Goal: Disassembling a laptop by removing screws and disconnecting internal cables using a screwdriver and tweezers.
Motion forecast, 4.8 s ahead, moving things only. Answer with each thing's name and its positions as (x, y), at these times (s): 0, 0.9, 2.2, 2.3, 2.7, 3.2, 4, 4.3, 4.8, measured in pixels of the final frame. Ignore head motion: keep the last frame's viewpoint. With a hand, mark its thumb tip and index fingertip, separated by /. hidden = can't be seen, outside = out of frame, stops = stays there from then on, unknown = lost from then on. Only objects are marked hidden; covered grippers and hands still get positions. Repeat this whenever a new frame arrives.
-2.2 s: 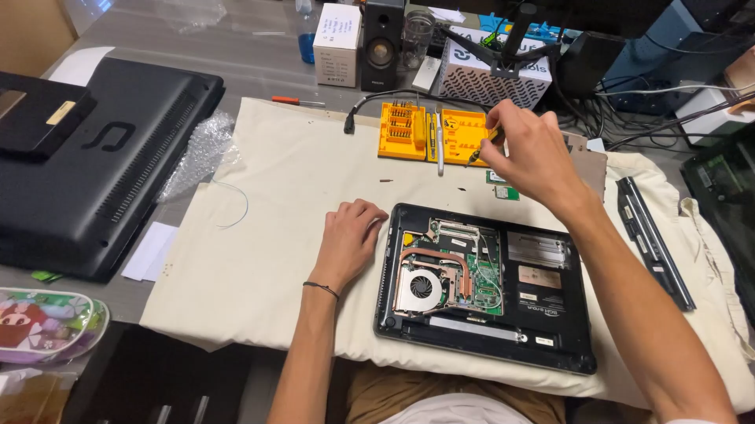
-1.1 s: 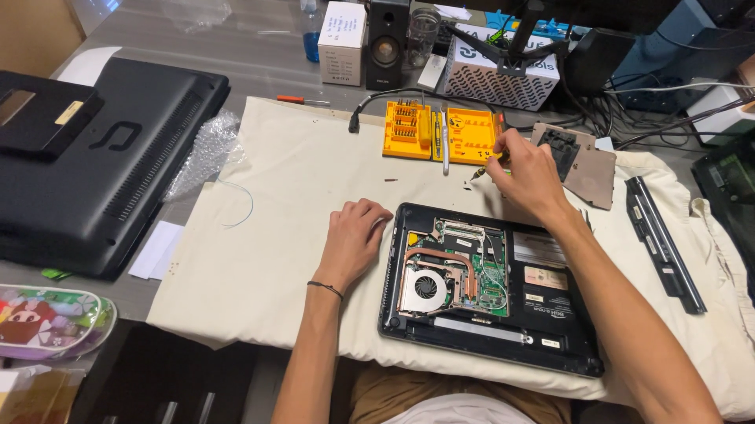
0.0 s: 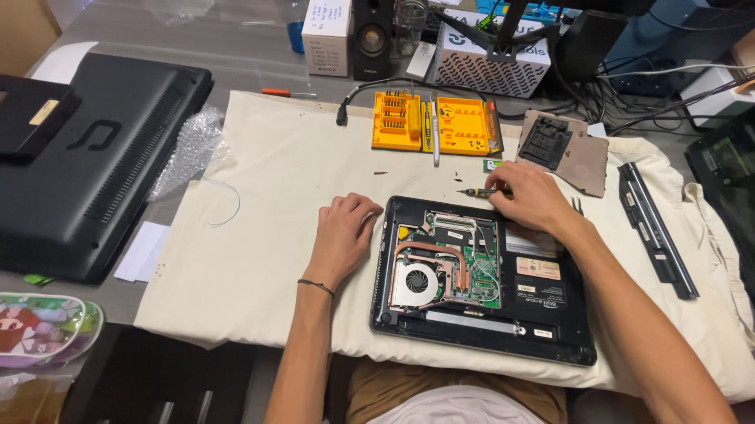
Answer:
black and yellow precision screwdriver: (487, 191) (471, 168) (481, 146) (463, 171) (433, 179) (411, 169) (403, 175) (399, 175) (395, 165)
left hand: (374, 217)/(382, 214) (375, 218)/(382, 214) (375, 218)/(383, 215) (375, 217)/(383, 213) (375, 217)/(383, 213) (375, 217)/(382, 213) (376, 216)/(382, 215) (376, 217)/(381, 214) (392, 184)/(398, 173)
right hand: (492, 194)/(490, 190) (459, 176)/(466, 175) (484, 158)/(485, 146) (468, 180)/(464, 163) (428, 189)/(434, 157) (410, 177)/(413, 149) (395, 181)/(401, 155) (394, 179)/(387, 151) (388, 170)/(371, 146)

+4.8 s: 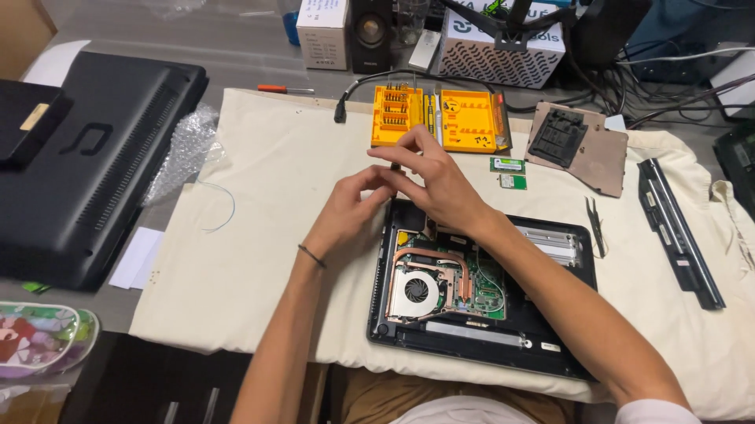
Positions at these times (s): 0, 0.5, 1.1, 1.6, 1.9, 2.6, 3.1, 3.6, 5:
left hand: (393, 188)/(399, 176) (410, 192)/(395, 172) (407, 192)/(393, 181) (409, 193)/(412, 186) (415, 200)/(400, 184) (405, 189)/(409, 179) (402, 187)/(405, 171) (353, 179)/(349, 155) (363, 189)/(365, 186)
right hand: (387, 174)/(369, 149) (389, 173)/(378, 145) (397, 177)/(394, 148) (400, 170)/(392, 153) (400, 170)/(402, 152) (400, 172)/(406, 153) (401, 171)/(408, 150) (402, 172)/(409, 149) (394, 183)/(387, 165)

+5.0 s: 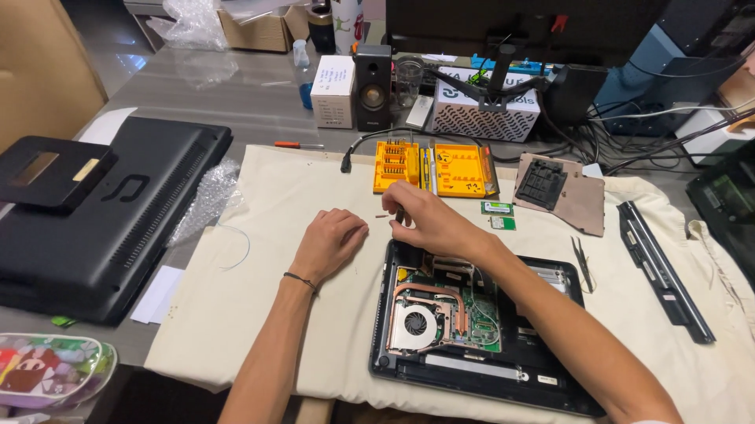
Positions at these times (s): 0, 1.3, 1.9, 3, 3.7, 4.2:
black and yellow precision screwdriver: (399, 217) (406, 220) (444, 215) (452, 233) stops
black curved tweezers: (583, 264) (583, 264) (583, 264) (583, 264) (594, 253) (595, 248)
right hand: (392, 224)/(386, 208) (399, 220)/(401, 213) (444, 221)/(453, 208) (586, 258)/(593, 265) (593, 263)/(594, 250) (615, 280)/(591, 245)

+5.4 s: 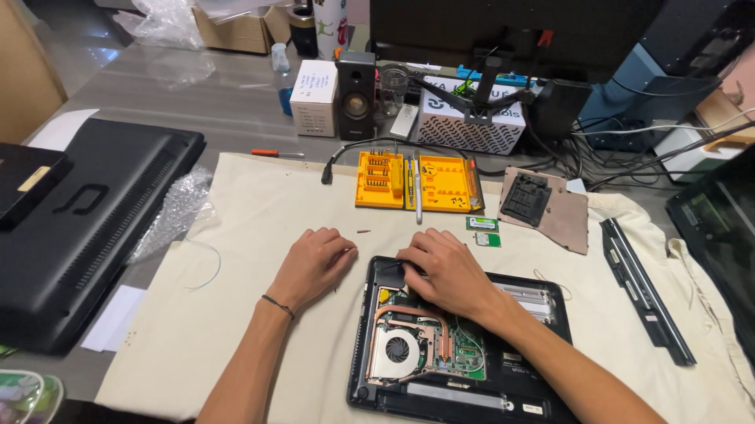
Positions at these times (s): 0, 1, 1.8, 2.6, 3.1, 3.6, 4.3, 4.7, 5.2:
black curved tweezers: (398, 260) (388, 254) (387, 253) (400, 238) (473, 183) (482, 190) (431, 225) stops
right hand: (406, 265)/(403, 262) (399, 254)/(397, 254) (398, 254)/(396, 253) (408, 239)/(404, 238) (479, 188)/(478, 185) (481, 199)/(480, 192) (436, 231)/(433, 224) (392, 228)/(389, 222) (444, 252)/(442, 250)

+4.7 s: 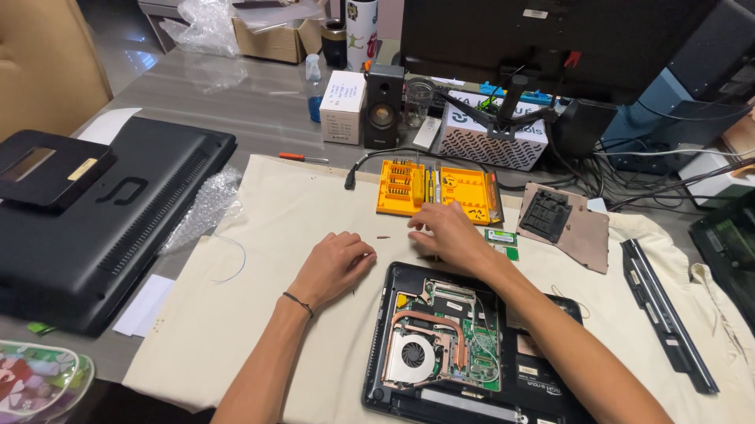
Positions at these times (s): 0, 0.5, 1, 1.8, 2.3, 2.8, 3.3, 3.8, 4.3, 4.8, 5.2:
black and yellow precision screwdriver: (451, 258) (448, 256) (481, 261) (465, 259) (461, 258) (456, 256) (452, 254) (456, 256) hidden hidden hidden
left hand: (373, 257)/(372, 255) (373, 262)/(373, 259) (388, 270)/(389, 267) (387, 269)/(388, 267) (391, 260)/(394, 259) (456, 268)/(458, 256) (458, 270)/(463, 259) (461, 268)/(460, 263) (457, 267)/(456, 258) (459, 274)/(456, 266) (460, 276)/(451, 257)
right hand: (413, 236)/(410, 230) (463, 263)/(462, 261) (506, 267)/(502, 256) (466, 261)/(466, 251) (458, 251)/(455, 241) (460, 252)/(443, 236) (457, 250)/(465, 238) (456, 253)/(462, 241) (463, 242)/(450, 238) (446, 242)/(440, 232) (446, 250)/(445, 241)

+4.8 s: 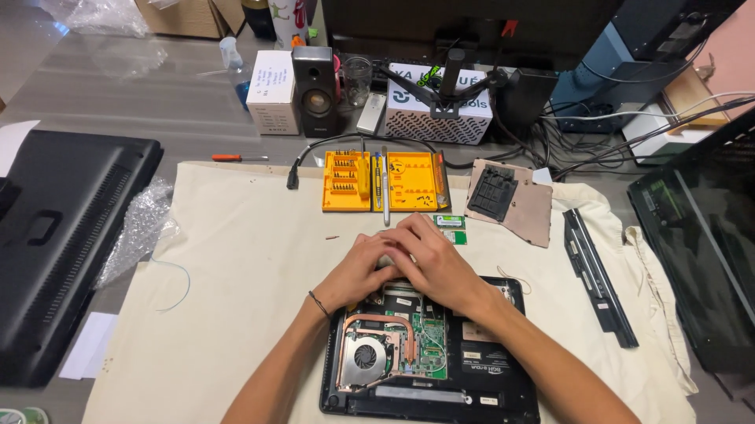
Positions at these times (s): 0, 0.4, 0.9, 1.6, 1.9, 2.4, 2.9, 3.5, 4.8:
black and yellow precision screwdriver: hidden hidden hidden (411, 258) (418, 257) (407, 261) (407, 257) (408, 257) (437, 261)
left hand: (407, 271)/(405, 262) (409, 271)/(400, 253) (407, 269)/(397, 265) (372, 251)/(366, 249) (372, 252)/(370, 250) (374, 255)/(373, 252) (372, 255)/(372, 252) (373, 257)/(372, 253) (368, 246)/(366, 244)
right hand: (386, 250)/(380, 240) (388, 257)/(387, 246) (399, 263)/(399, 261) (408, 263)/(403, 248) (417, 262)/(417, 247) (401, 264)/(397, 252) (405, 261)/(400, 251) (407, 265)/(403, 251) (424, 236)/(419, 232)

